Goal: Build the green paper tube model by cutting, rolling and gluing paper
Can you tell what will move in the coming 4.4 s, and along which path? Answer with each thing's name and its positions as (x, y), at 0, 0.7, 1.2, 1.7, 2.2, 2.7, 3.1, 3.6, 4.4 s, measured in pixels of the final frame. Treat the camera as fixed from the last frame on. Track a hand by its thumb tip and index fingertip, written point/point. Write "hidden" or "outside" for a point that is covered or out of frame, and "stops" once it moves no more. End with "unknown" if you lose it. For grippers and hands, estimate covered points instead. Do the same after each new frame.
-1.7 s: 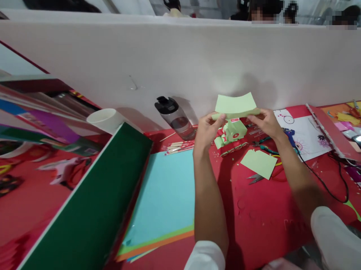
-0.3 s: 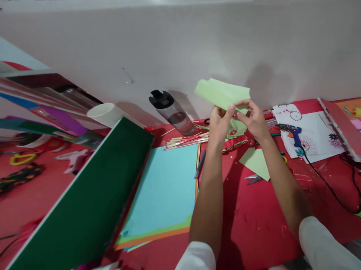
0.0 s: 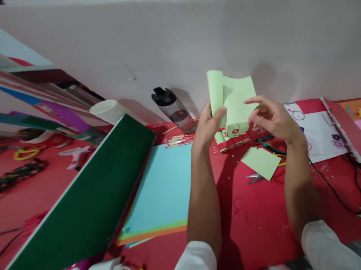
large curled light green paper sheet: (232, 97) (240, 127) (241, 130) (241, 133) (238, 132) (238, 128) (241, 132) (242, 131) (251, 140)
left hand: (228, 105)/(227, 101) (225, 110)/(219, 101) (231, 113)/(229, 106) (235, 116)/(231, 106) (229, 114)/(228, 107) unknown
right hand: (247, 119)/(241, 103) (251, 111)/(251, 106) (248, 113)/(249, 110) (248, 115)/(248, 110) (247, 114)/(246, 107) (248, 114)/(246, 108) (252, 114)/(250, 111) (250, 111)/(249, 102) (250, 108)/(251, 113)

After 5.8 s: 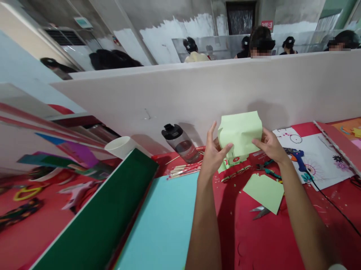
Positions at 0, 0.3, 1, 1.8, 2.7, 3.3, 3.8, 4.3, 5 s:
large curled light green paper sheet: (240, 133) (238, 133) (239, 138) (244, 165) (258, 236) (258, 236) (252, 207) (254, 156) (242, 160)
left hand: (235, 142)/(217, 122) (238, 149)/(234, 135) (233, 144)/(229, 134) (231, 140)/(228, 136) (240, 162)/(239, 162) (240, 207)/(226, 206) (239, 191)/(228, 178) (239, 148)/(228, 132) (223, 146)/(229, 141)
right hand: (251, 140)/(250, 128) (252, 137)/(254, 121) (249, 140)/(248, 130) (256, 137)/(252, 131) (244, 170)/(243, 170) (248, 167)/(246, 166) (249, 160)/(246, 160) (257, 148)/(257, 142) (255, 141)/(254, 142)

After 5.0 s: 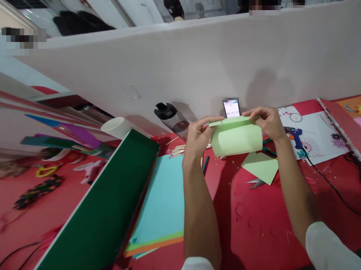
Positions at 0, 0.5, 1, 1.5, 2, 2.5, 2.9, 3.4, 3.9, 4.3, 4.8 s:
large curled light green paper sheet: (236, 137) (233, 134) (230, 125) (234, 136) (235, 135) (231, 133) (232, 131) (235, 134) (236, 138) (236, 139) (236, 142)
left hand: (218, 124)/(223, 120) (226, 123)/(224, 117) (220, 119)/(217, 114) (222, 124)/(224, 119) (228, 123)/(226, 117) (223, 120)/(218, 116) (225, 120)/(219, 115) (217, 124)/(220, 122) (225, 134)/(223, 133) (224, 136)/(223, 133) (223, 136)/(223, 133)
right hand: (251, 119)/(250, 120) (248, 119)/(244, 127) (241, 118)/(241, 104) (241, 120)/(241, 117) (242, 117)/(241, 121) (237, 124)/(234, 118) (239, 116)/(238, 113) (244, 121)/(244, 116) (247, 121)/(245, 118) (254, 121)/(249, 118) (251, 130)/(248, 128)

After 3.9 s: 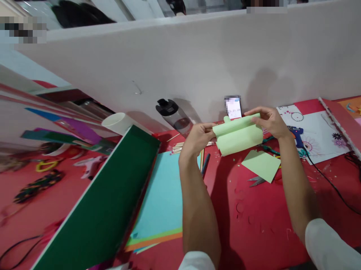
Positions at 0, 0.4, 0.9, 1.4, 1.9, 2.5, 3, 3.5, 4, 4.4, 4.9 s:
large curled light green paper sheet: (238, 135) (238, 136) (237, 139) (238, 140) (238, 139) (240, 139) (237, 134) (229, 132) (223, 132) (225, 131) (227, 131)
left hand: (227, 132)/(225, 131) (225, 133)/(224, 131) (224, 134)/(224, 131) (224, 134)/(224, 132) (224, 134)/(223, 132) (225, 135)/(224, 135) (221, 130)/(220, 132) (210, 129)/(214, 128) (203, 129)/(208, 124) (200, 125)/(208, 123) unknown
right hand: (249, 118)/(247, 115) (257, 118)/(251, 116) (252, 128)/(250, 126) (251, 128)/(249, 127) (250, 127)/(248, 126) (252, 125)/(251, 123) (252, 118)/(252, 116) (247, 118)/(242, 115) (242, 123)/(239, 117) (243, 126)/(239, 117) (242, 122)/(238, 119)

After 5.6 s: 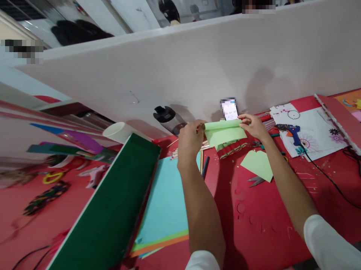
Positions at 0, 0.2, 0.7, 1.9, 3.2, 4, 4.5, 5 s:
left hand: (201, 127)/(208, 125) (205, 125)/(209, 125) (203, 128)/(207, 127) (203, 126)/(208, 123) (220, 132)/(219, 133) (214, 130)/(213, 136) (216, 134)/(216, 136) (218, 136)/(219, 137)
right hand: (240, 125)/(237, 119) (241, 125)/(237, 119) (241, 124)/(238, 120) (240, 125)/(235, 120) (245, 126)/(242, 122) stops

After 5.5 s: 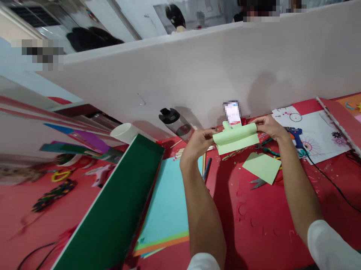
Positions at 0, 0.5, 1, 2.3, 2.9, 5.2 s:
large curled light green paper sheet: (236, 139) (237, 139) (241, 146) (242, 150) (251, 153) (171, 165)
left hand: (223, 140)/(222, 139) (223, 142)/(224, 144) (226, 148)/(225, 151) (223, 155)/(226, 156) (225, 158)/(231, 162) (193, 184)/(190, 186)
right hand: (248, 130)/(249, 127) (248, 129)/(248, 126) (248, 143)/(242, 139) (248, 143)/(245, 145) (254, 141)/(249, 141) (211, 180)/(207, 186)

